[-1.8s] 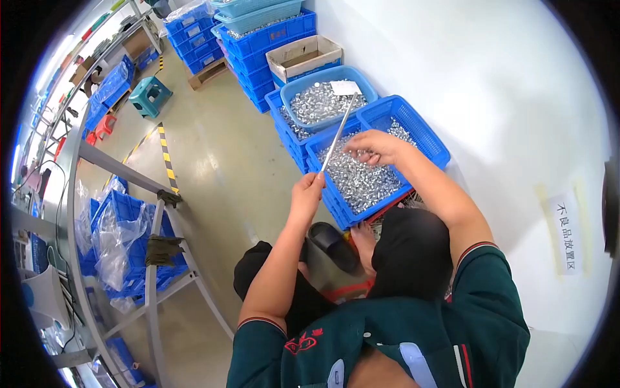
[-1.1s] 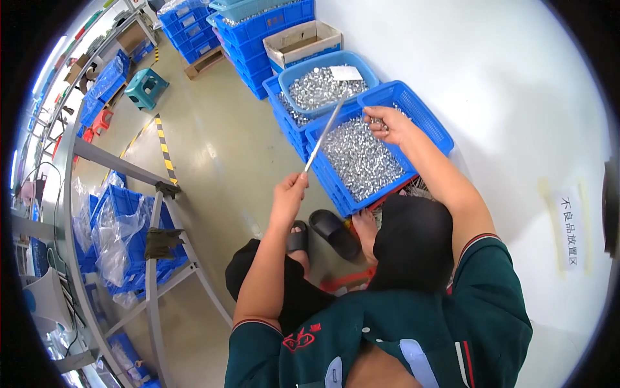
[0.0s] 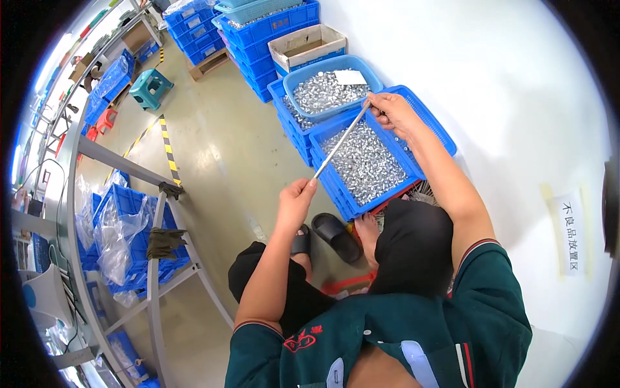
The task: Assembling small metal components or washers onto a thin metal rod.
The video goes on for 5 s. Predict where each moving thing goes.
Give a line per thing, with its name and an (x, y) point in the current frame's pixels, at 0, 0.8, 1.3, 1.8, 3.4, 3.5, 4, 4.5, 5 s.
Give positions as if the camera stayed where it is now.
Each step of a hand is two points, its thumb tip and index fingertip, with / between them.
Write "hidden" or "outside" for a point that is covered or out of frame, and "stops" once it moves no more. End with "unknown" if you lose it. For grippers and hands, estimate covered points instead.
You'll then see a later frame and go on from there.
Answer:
thin metal rod: (342, 140) (342, 124) (344, 143) (336, 156) (349, 146) (349, 148) (346, 140) (340, 128) (346, 139)
handful of small silver metal parts: (382, 113) (369, 144) (387, 119) (382, 120) (394, 119) (395, 119) (382, 113) (370, 145) (389, 114)
left hand: (313, 180)/(312, 195) (322, 164)/(322, 179) (314, 185)/(311, 200) (312, 187)/(308, 194) (321, 181)/(318, 188) (321, 182)/(317, 189) (323, 182)/(324, 194) (320, 170)/(319, 186) (318, 180)/(315, 195)
right hand: (370, 97)/(367, 106) (356, 131)/(349, 136) (379, 97)/(374, 105) (366, 113)/(367, 116) (383, 98)/(381, 106) (382, 99)/(382, 107) (375, 96)/(367, 101) (357, 134)/(350, 140) (384, 93)/(377, 102)

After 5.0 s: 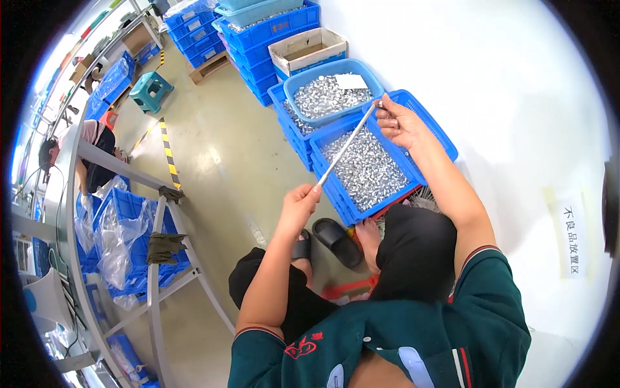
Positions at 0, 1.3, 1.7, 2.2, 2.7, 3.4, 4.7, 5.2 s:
thin metal rod: (347, 145) (339, 129) (347, 144) (346, 150) (340, 142) (348, 144) (335, 134) (349, 147)
handful of small silver metal parts: (389, 119) (373, 145) (387, 123) (384, 117) (381, 127) (387, 122) (372, 144) (390, 123)
left hand: (318, 186)/(315, 202) (321, 171)/(321, 186) (320, 183)/(316, 199) (318, 189)/(313, 204) (316, 183)/(313, 199) (319, 187)/(316, 202) (316, 177)/(315, 193) (320, 186)/(316, 202)
right hand: (384, 97)/(378, 106) (360, 134)/(353, 136) (382, 102)/(373, 114) (373, 106)/(372, 114) (371, 110)/(364, 115) (381, 98)/(373, 104) (363, 136)/(360, 135) (385, 99)/(380, 109)

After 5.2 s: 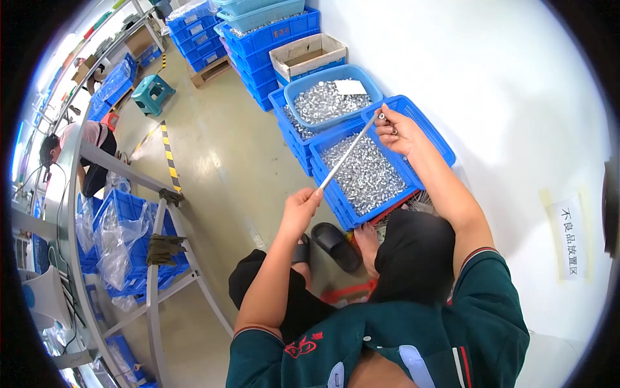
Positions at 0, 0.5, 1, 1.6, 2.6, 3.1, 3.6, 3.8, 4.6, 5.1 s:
thin metal rod: (349, 151) (348, 154) (343, 148) (349, 148) (337, 147) (349, 153) (345, 148) (343, 147) (346, 147) (334, 138)
handful of small silver metal parts: (389, 128) (386, 118) (384, 128) (389, 125) (379, 131) (385, 127) (372, 141) (384, 125) (382, 120) (371, 139)
right hand: (384, 105)/(379, 114) (373, 109)/(377, 116) (376, 109)/(365, 116) (383, 102)/(376, 110) (373, 116)/(365, 117) (379, 112)/(370, 120) (364, 135)/(355, 133) (379, 113)/(371, 116) (375, 105)/(371, 107) (363, 134)/(357, 131)

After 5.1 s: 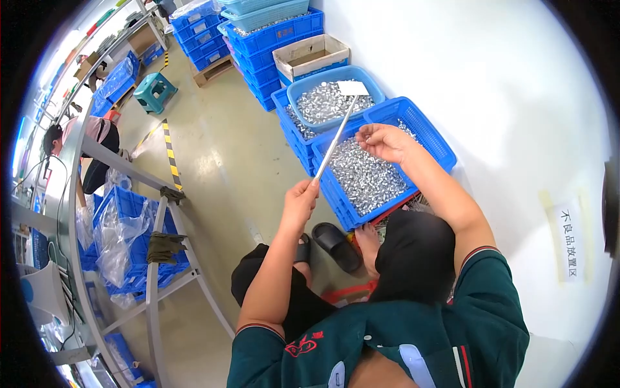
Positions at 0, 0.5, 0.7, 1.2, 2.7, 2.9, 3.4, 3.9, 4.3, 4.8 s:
thin metal rod: (335, 139) (341, 144) (343, 147) (349, 150) (352, 150) (347, 151) (328, 136) (332, 141) stops
handful of small silver metal parts: (371, 140) (379, 129) (378, 123) (377, 114) (383, 115) (378, 116) hidden hidden hidden hidden
handful of small silver metal parts: hidden hidden hidden hidden hidden hidden hidden (345, 174) (357, 163) (361, 154)
right hand: (364, 135)/(358, 131) (379, 118)/(373, 118) (379, 116)/(374, 116) (379, 109)/(377, 106) (379, 106)/(379, 114) (372, 109)/(374, 117) (344, 162)/(337, 152) (341, 178)/(340, 172) (347, 153)/(347, 157) (357, 143)/(352, 146)

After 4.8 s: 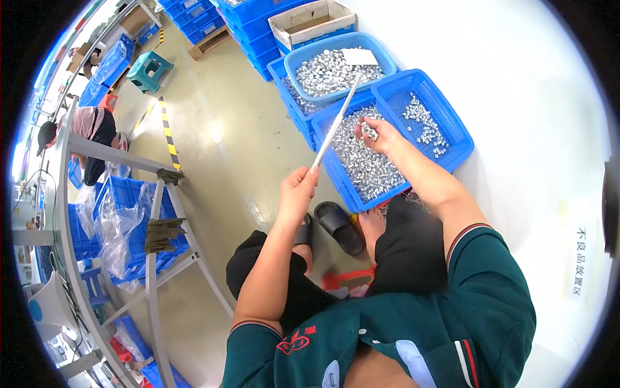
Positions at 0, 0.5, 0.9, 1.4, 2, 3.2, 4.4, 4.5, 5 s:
thin metal rod: (336, 123) (337, 135) (344, 146) (348, 146) (342, 140) (336, 136) (345, 142) stops
handful of small silver metal parts: (369, 131) (371, 131) (381, 123) (384, 118) (379, 126) (383, 127) (383, 114) (383, 115) (389, 110)
left hand: (315, 168)/(314, 184) (313, 177)/(311, 195) (316, 186)/(312, 202) (320, 187)/(317, 204) (316, 182)/(314, 200) stops
right hand: (365, 118)/(360, 121) (369, 111)/(363, 120) (379, 101)/(372, 111) (383, 94)/(371, 103) (366, 114)/(367, 121) (370, 108)/(363, 116) (378, 92)/(371, 100) stops

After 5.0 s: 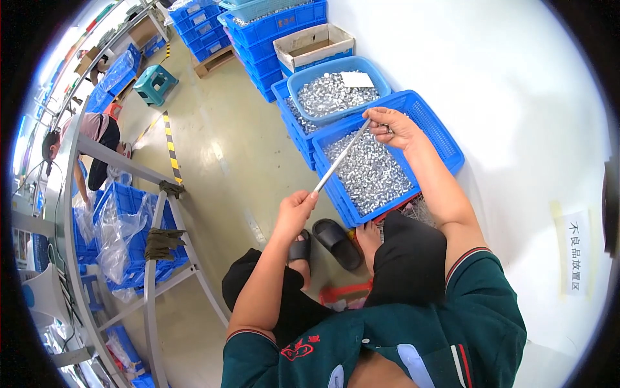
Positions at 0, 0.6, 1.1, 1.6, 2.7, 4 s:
thin metal rod: (343, 155) (334, 146) (336, 149) (338, 151) (335, 148) (341, 152)
handful of small silver metal parts: (384, 127) (372, 133) (374, 130) (376, 130) (377, 130) (377, 125)

